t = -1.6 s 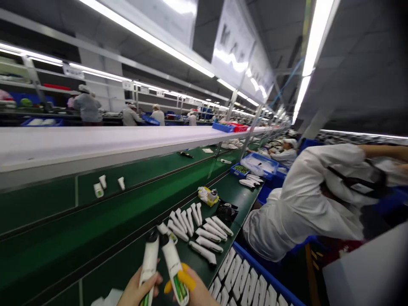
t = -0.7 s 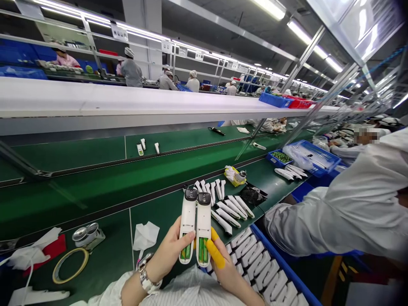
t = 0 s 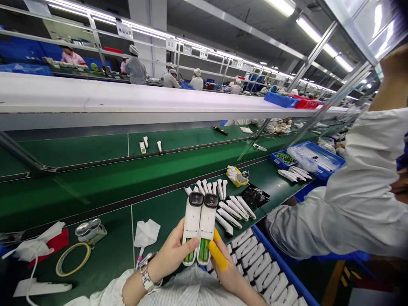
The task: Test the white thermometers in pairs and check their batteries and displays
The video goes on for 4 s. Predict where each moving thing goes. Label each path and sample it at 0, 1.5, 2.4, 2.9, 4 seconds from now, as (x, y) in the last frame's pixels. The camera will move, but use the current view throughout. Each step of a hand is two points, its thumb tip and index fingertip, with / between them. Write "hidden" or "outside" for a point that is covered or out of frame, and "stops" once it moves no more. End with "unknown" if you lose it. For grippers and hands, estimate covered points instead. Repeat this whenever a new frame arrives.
white thermometer with black tip: (192, 228) (191, 229) (189, 233) (186, 234) (193, 264)
white thermometer with black tip: (207, 228) (207, 229) (207, 232) (204, 233) (200, 286)
left hand: (198, 236)/(200, 215) (194, 237)/(196, 221) (192, 238)/(200, 225) (187, 233)/(195, 231) (194, 263)/(215, 254)
right hand: (210, 241)/(200, 222) (204, 247)/(203, 224) (201, 253)/(200, 231) (200, 256)/(199, 232) (210, 239)/(203, 216)

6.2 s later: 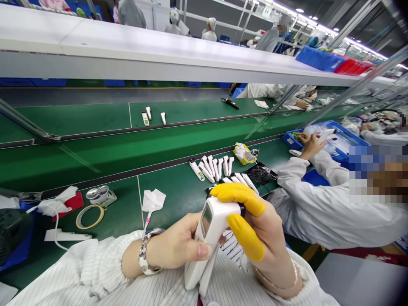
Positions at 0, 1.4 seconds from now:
white thermometer with black tip: (205, 238) (183, 253)
white thermometer with black tip: (211, 262) (196, 255)
left hand: (213, 248)/(225, 241) (193, 240)/(197, 229)
right hand: (230, 219)/(222, 200) (202, 208)/(195, 193)

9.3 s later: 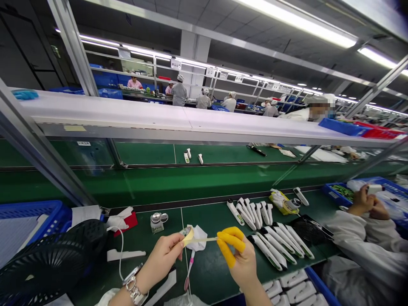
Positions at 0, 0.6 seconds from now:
strip of beige masking tape: (205, 240) (212, 250)
right hand: (220, 242)/(218, 238) (223, 254)/(219, 250)

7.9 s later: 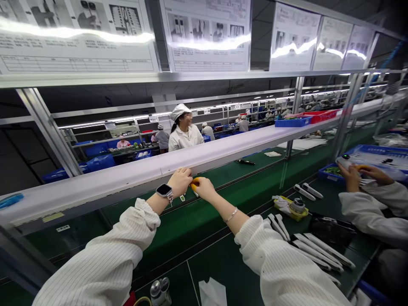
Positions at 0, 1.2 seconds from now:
right hand: (192, 185)/(191, 186) (201, 190)/(199, 191)

